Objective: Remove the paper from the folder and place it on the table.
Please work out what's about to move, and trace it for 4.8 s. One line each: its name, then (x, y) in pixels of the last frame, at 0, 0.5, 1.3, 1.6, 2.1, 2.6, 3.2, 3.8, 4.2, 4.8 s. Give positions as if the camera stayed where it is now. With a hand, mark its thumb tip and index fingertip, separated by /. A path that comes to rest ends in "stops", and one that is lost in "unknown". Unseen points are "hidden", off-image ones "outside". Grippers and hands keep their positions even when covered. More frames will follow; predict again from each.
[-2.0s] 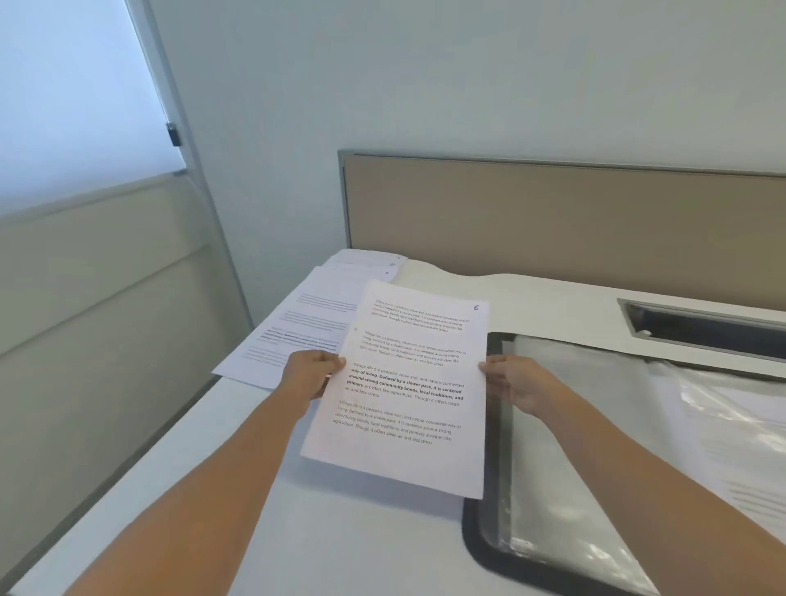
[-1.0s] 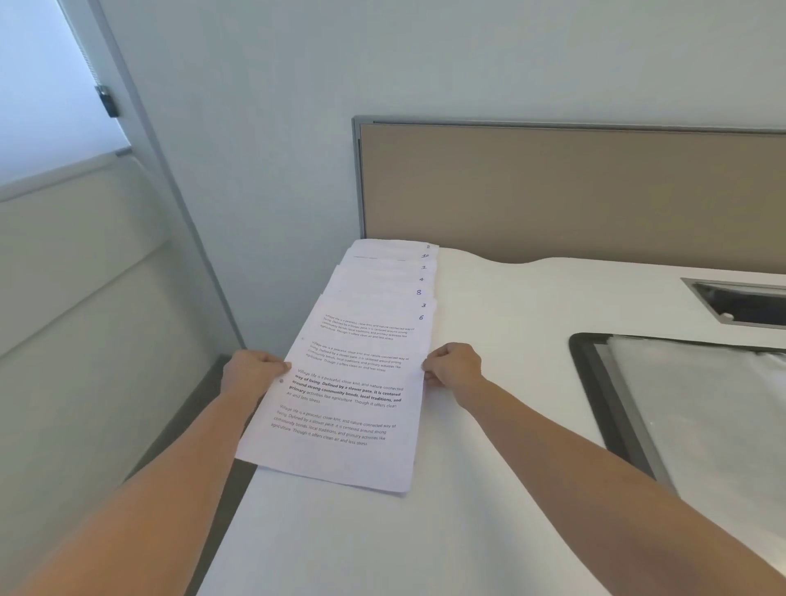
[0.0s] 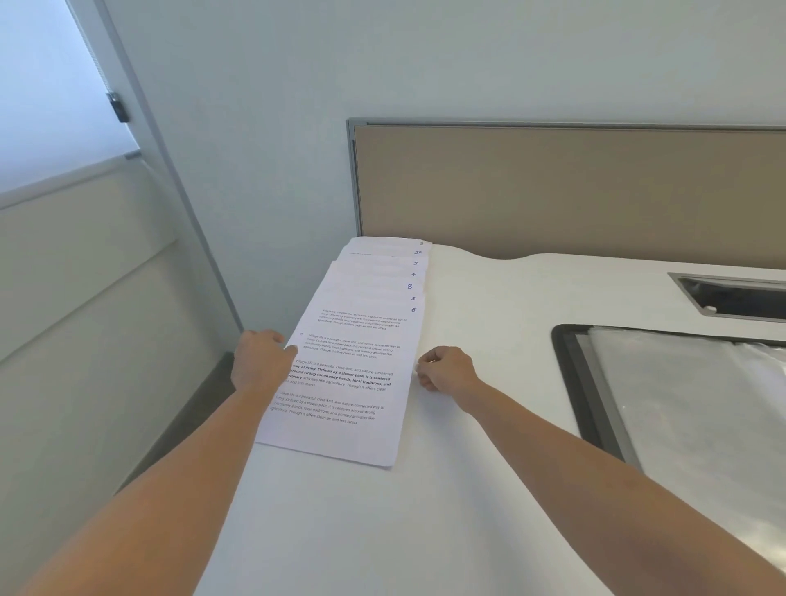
clear plastic sleeve: outside outside outside outside outside outside (617, 436) (613, 446) stops
left hand: (289, 346)/(279, 338) (339, 363)/(328, 358) (713, 419)/(697, 412) outside outside outside (647, 354)/(629, 329) (780, 385)/(761, 375) outside/(783, 359) outside/(780, 360)
right hand: (425, 367)/(422, 366) (438, 377)/(437, 372) outside outside outside outside outside outside outside outside

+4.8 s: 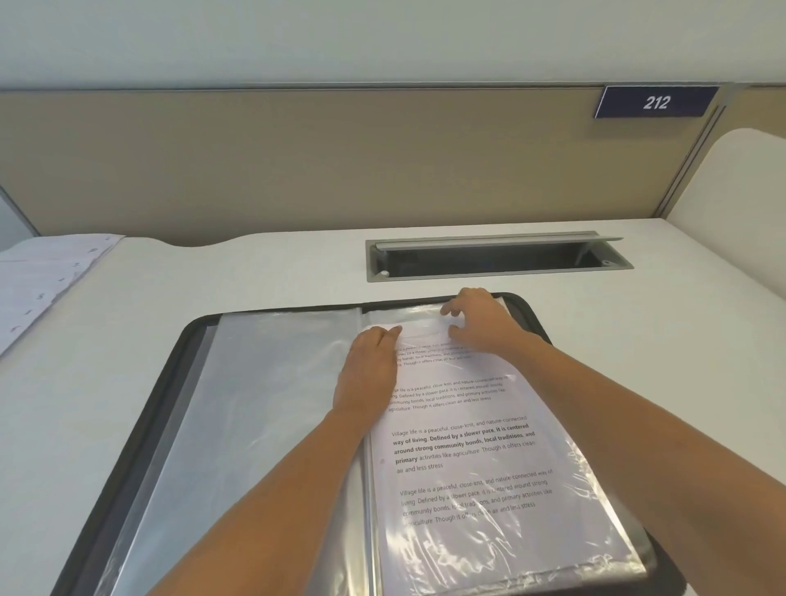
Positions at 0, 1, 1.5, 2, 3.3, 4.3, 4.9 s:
printed paper sheet numbered 6: (467, 436) (467, 436) (464, 441) (447, 368) (439, 345) (480, 163) (424, 309)
clear plastic sleeve: (476, 436) (473, 437) (471, 435) (472, 421) stops
left hand: (388, 344)/(393, 320) (389, 348)/(385, 319) (400, 350)/(388, 317) (412, 355)/(403, 322) (416, 360)/(406, 330) (421, 356)/(408, 327) (312, 316)/(340, 332)
right hand: (449, 324)/(440, 309) (429, 328)/(426, 322) (430, 331)/(428, 323) (425, 279)/(425, 277) (466, 290)/(477, 288) (549, 165)/(546, 172) (492, 274)/(490, 272)

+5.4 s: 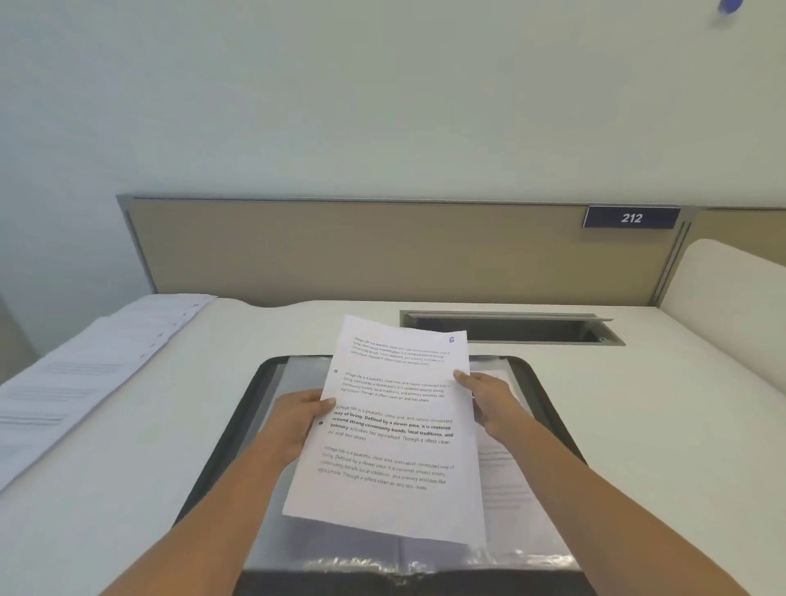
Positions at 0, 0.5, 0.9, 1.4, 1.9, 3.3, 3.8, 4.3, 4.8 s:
printed paper sheet numbered 6: (393, 424) (312, 433) (173, 439) (30, 449) (10, 446) outside (35, 415) stops
clear plastic sleeve: (510, 479) (510, 479) (510, 479) (510, 479) (510, 479) (510, 479) (510, 479) (472, 457) (449, 467)
left hand: (333, 408)/(340, 403) (239, 420)/(241, 419) (91, 421)/(86, 420) outside outside (39, 430)/(38, 410) (228, 426)/(225, 410) (375, 452)/(358, 435) (409, 423)/(396, 412)
right hand: (452, 376)/(450, 379) (383, 399)/(377, 397) (244, 404)/(246, 398) (102, 418)/(102, 411) (79, 413)/(79, 406) (144, 414)/(140, 415) (329, 418)/(327, 416) (485, 463)/(508, 435) (444, 431)/(451, 422)

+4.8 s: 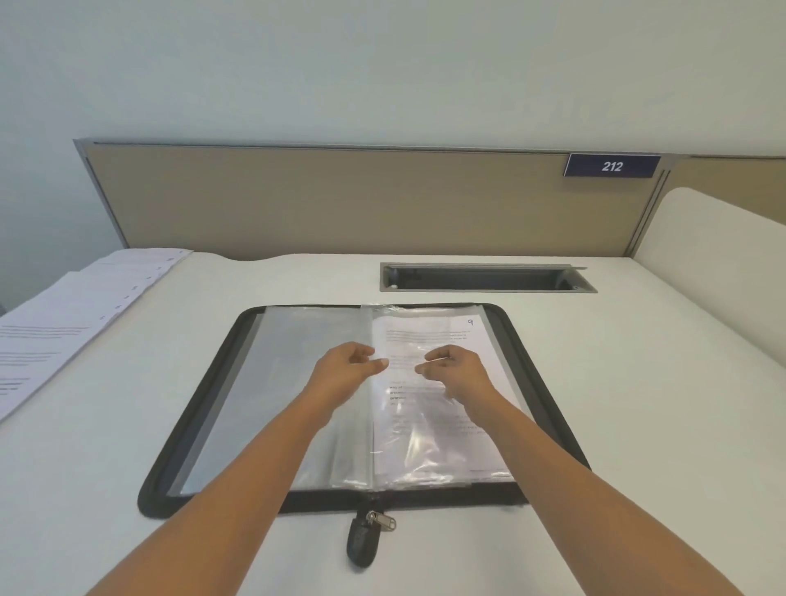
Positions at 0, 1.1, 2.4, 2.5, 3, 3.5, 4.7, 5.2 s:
printed paper sheet numbered 9: (440, 393) (440, 393) (440, 393) (440, 393) (440, 393) (440, 393) (434, 342) (434, 354)
clear plastic sleeve: (424, 399) (313, 399) (295, 384) stops
clear plastic sleeve: hidden (444, 392) (455, 409) (456, 408) (455, 406) (457, 402) (450, 393) (450, 393)
left hand: (384, 358)/(373, 349) (247, 367)/(248, 320) (394, 338)/(388, 322) (396, 339)/(388, 325) (394, 336)/(385, 332) (393, 337)/(384, 336) (401, 338)/(393, 317) (400, 341)/(392, 319)
right hand: (419, 366)/(425, 358) (426, 371)/(423, 371) (455, 326)/(459, 304) (452, 326)/(453, 300) (421, 325)/(420, 303) (400, 298)/(408, 312) (422, 275)/(423, 273) (461, 296)/(479, 299)

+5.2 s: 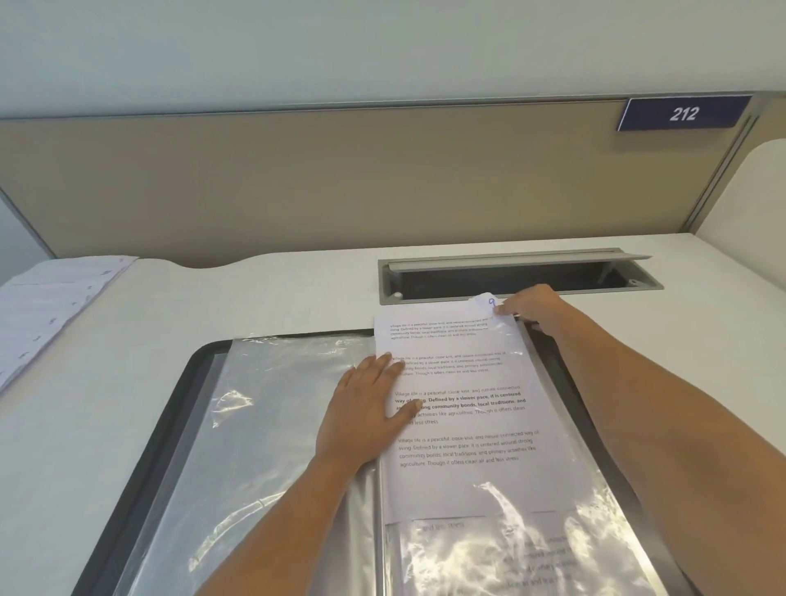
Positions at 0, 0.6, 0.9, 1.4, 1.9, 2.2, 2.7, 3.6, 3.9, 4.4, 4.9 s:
printed paper sheet numbered 9: (461, 396) (456, 362) (457, 313) (459, 299) (505, 232) (520, 217) (408, 390) outside outside outside outside
left hand: (417, 401)/(401, 354) (419, 401)/(403, 353) (418, 401)/(403, 353) (419, 401)/(404, 354) (419, 403)/(403, 355) (430, 401)/(404, 360) (263, 358)/(298, 385) outside outside outside outside
right hand: (491, 309)/(513, 309) (483, 309)/(489, 306) (493, 262)/(495, 258) (491, 284)/(496, 278) (528, 250)/(533, 247) (545, 243)/(552, 236) (468, 362)/(458, 346) (87, 442)/(76, 440) outside outside outside

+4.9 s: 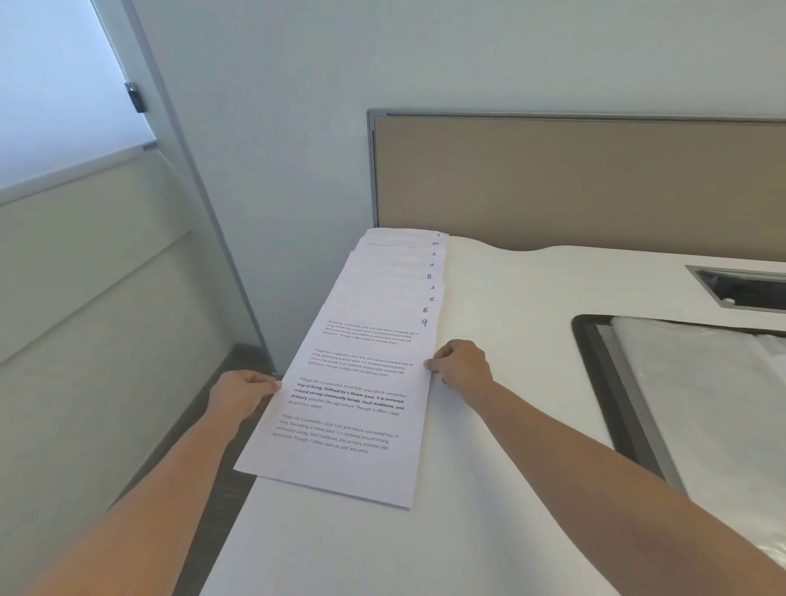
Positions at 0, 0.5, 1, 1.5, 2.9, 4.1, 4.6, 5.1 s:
printed paper sheet numbered 9: (349, 396) (349, 392) (335, 368) (335, 368) (335, 368) (335, 368) (335, 368) hidden
clear plastic sleeve: outside outside outside outside (782, 464) (716, 447) (699, 446) (699, 446)
left hand: (277, 385)/(274, 386) (281, 367)/(278, 367) (399, 373)/(395, 372) (646, 411)/(642, 413) outside/(747, 402) (784, 426)/(729, 382) (785, 376)/(736, 344) outside
right hand: (427, 363)/(438, 362) (437, 359)/(443, 365) (518, 375)/(514, 378) outside outside outside outside outside

